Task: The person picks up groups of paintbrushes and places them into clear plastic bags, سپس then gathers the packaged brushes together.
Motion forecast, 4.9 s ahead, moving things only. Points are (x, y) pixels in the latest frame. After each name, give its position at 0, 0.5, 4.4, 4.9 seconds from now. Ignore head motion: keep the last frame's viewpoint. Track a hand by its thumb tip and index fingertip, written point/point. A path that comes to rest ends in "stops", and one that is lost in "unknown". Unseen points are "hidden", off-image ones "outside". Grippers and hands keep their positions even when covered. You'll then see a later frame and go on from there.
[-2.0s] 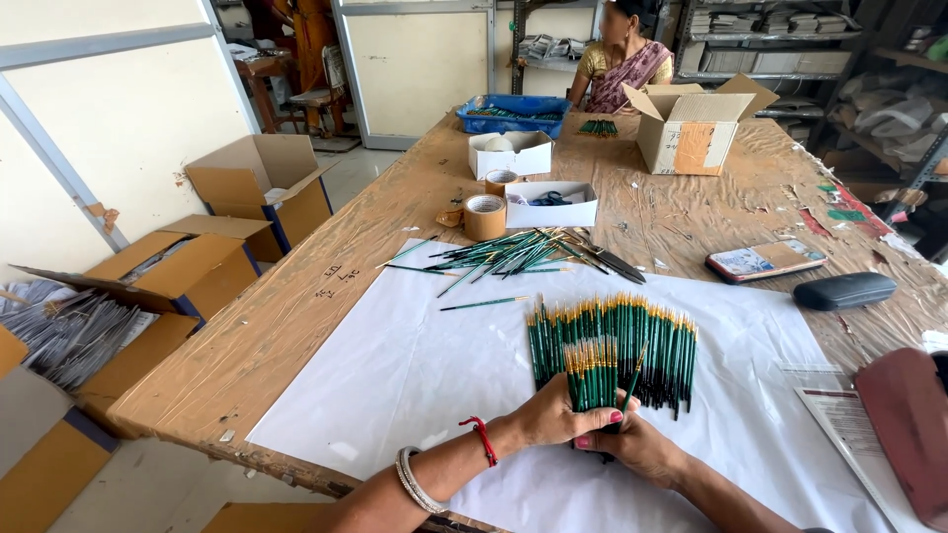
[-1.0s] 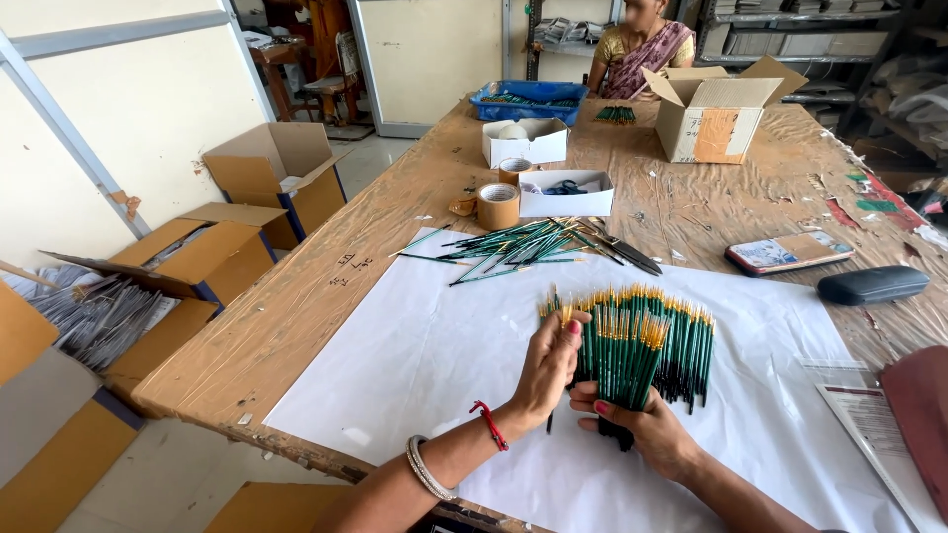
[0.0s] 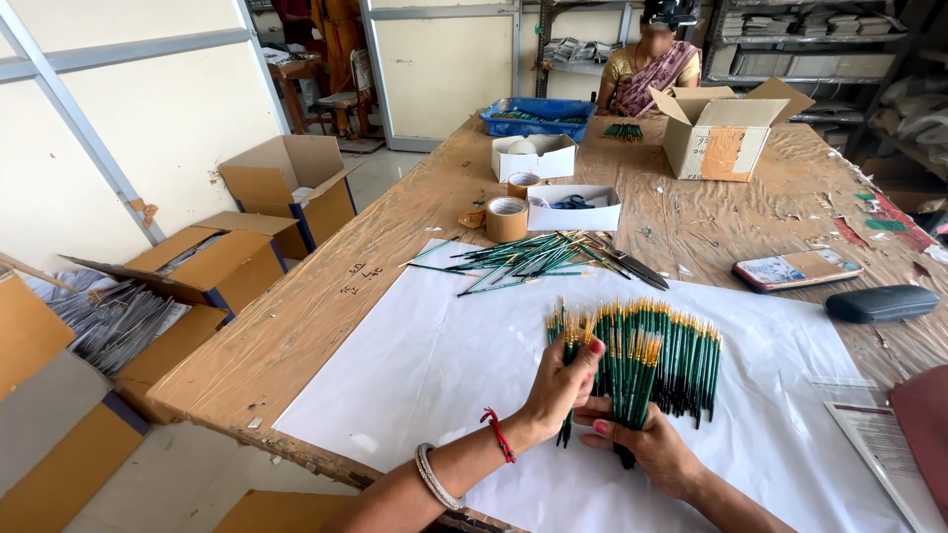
bunch of green paintbrushes with yellow tips: (631, 394) (608, 385) (352, 345) (352, 345)
left hand: (602, 352)/(601, 357) (614, 364)/(609, 370) (622, 483)/(622, 521) (540, 328)/(551, 344)
right hand: (599, 424)/(581, 404) (598, 421)/(579, 412) (621, 498)/(592, 501) (717, 390)/(734, 407)

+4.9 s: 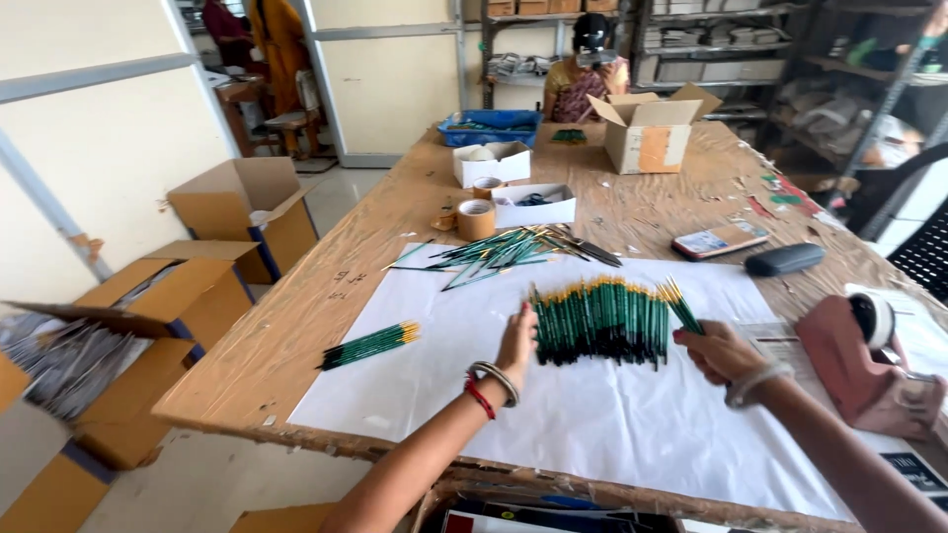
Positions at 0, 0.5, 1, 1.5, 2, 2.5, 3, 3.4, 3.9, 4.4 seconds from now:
bunch of green paintbrushes with pale tips: hidden (657, 333) (625, 331) (585, 329) (568, 348) (564, 350) stops
left hand: (526, 306)/(537, 320) (512, 310)/(522, 322) (525, 297)/(532, 318) (518, 302)/(548, 306) (578, 363)/(582, 353) (577, 367)/(583, 361) stops
right hand: (675, 336)/(690, 348) (654, 317)/(675, 320) unknown

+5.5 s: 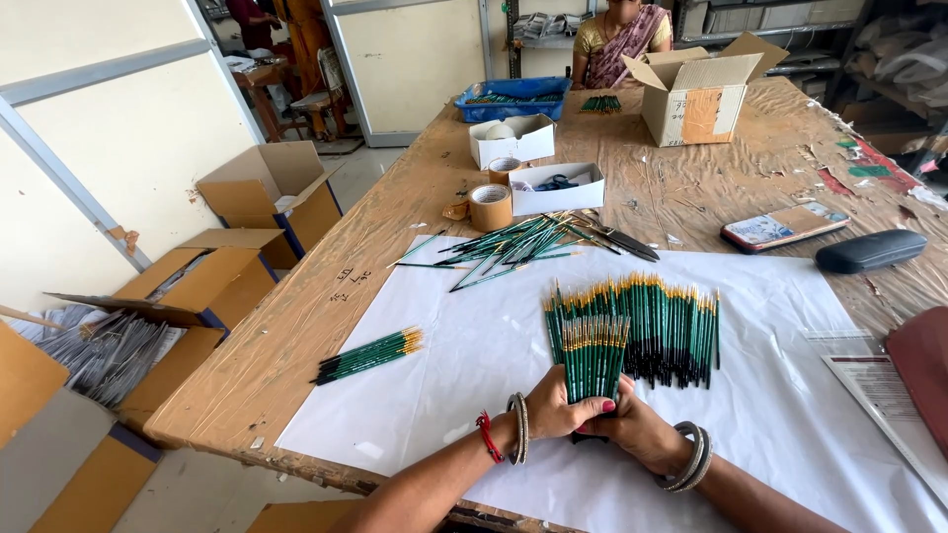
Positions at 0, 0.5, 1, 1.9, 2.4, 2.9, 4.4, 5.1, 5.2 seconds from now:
bunch of green paintbrushes with pale tips: (594, 372) (601, 371) (601, 369) (605, 367) (608, 371) (591, 373) (586, 371) (539, 321) (527, 292)
left hand: (609, 404)/(624, 386) (554, 329)/(576, 324) (585, 346)/(581, 345) (559, 328)/(568, 333) (556, 326)/(566, 327) (564, 326)/(572, 331) (604, 360)/(603, 357) (555, 321)/(549, 316) (541, 295)/(539, 293)
right hand: (582, 422)/(582, 391) (581, 414)/(569, 402) (583, 412)/(569, 394) (582, 409)/(563, 390) (583, 412)/(561, 386) (583, 415)/(561, 389) (585, 416)/(563, 389) (574, 462)/(560, 457) (578, 468)/(563, 456)

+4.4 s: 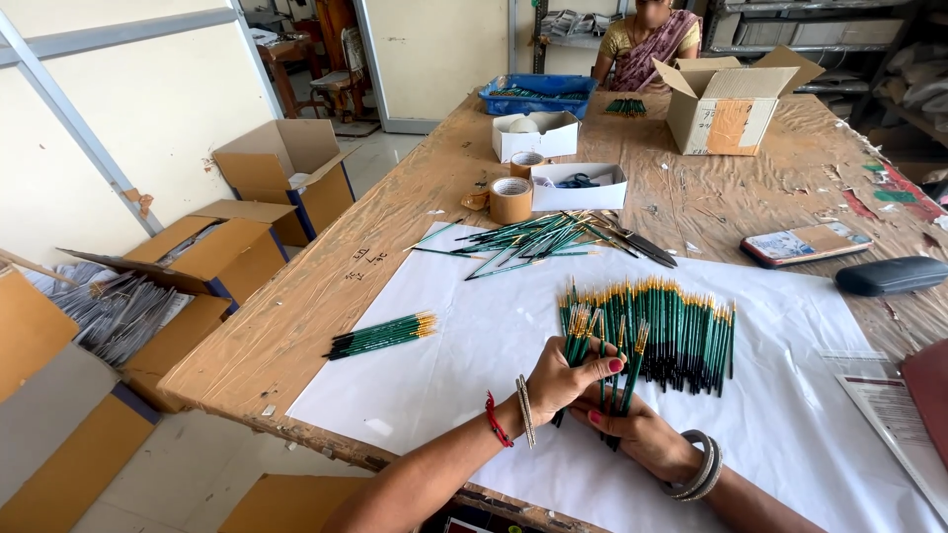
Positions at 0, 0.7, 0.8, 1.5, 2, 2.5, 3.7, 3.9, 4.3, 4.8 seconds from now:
bunch of green paintbrushes with pale tips: (598, 373) (555, 320) (544, 290) (575, 344) (574, 337) (572, 334) (445, 328) (456, 324) stops
left hand: (620, 364)/(618, 361) (571, 321)/(565, 315) (558, 293)/(556, 291) (617, 348)/(622, 348) (613, 345)/(613, 347) (613, 343)/(605, 349) (485, 327)/(455, 313) (479, 332)/(453, 317) (471, 324)/(453, 313) (470, 325)/(456, 313)
right hand: (593, 418)/(571, 389) (580, 462)/(566, 456) (583, 468)/(569, 455) (596, 395)/(582, 391) (597, 399)/(579, 387) (594, 402)/(578, 391) (667, 320)/(653, 321) (723, 314)/(730, 324) (691, 313)/(725, 326) (706, 316)/(728, 323)

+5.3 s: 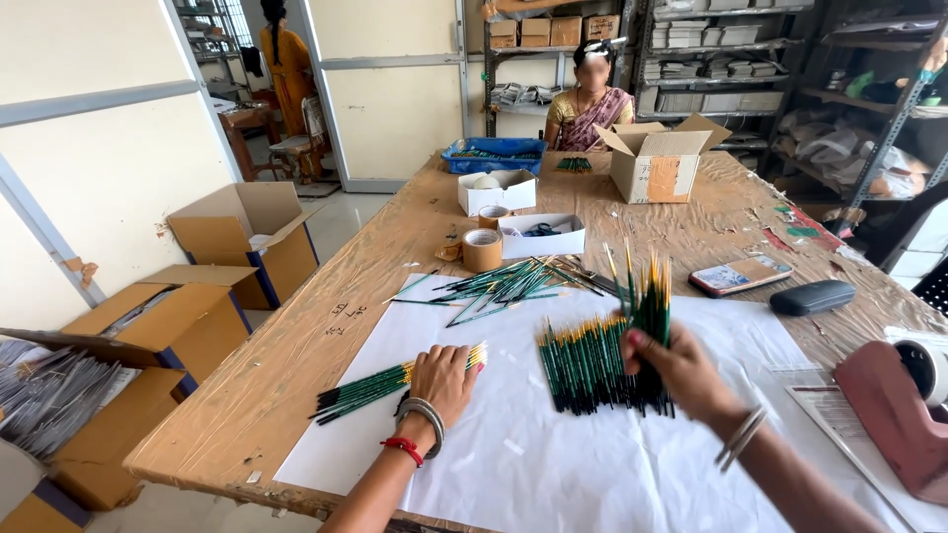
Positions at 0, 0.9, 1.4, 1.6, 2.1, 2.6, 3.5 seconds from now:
thick bunch of green paintbrushes: (650, 326) (594, 414) (591, 414) (592, 414) (587, 411) (587, 412) (596, 415)
left hand: (479, 365)/(469, 355) (612, 445)/(615, 429) (606, 444)/(611, 434) (609, 442)/(609, 430) (605, 438)/(607, 424) (603, 439)/(609, 424) (612, 444)/(613, 430)
right hand: (630, 342)/(627, 348) (578, 464)/(574, 444) stops

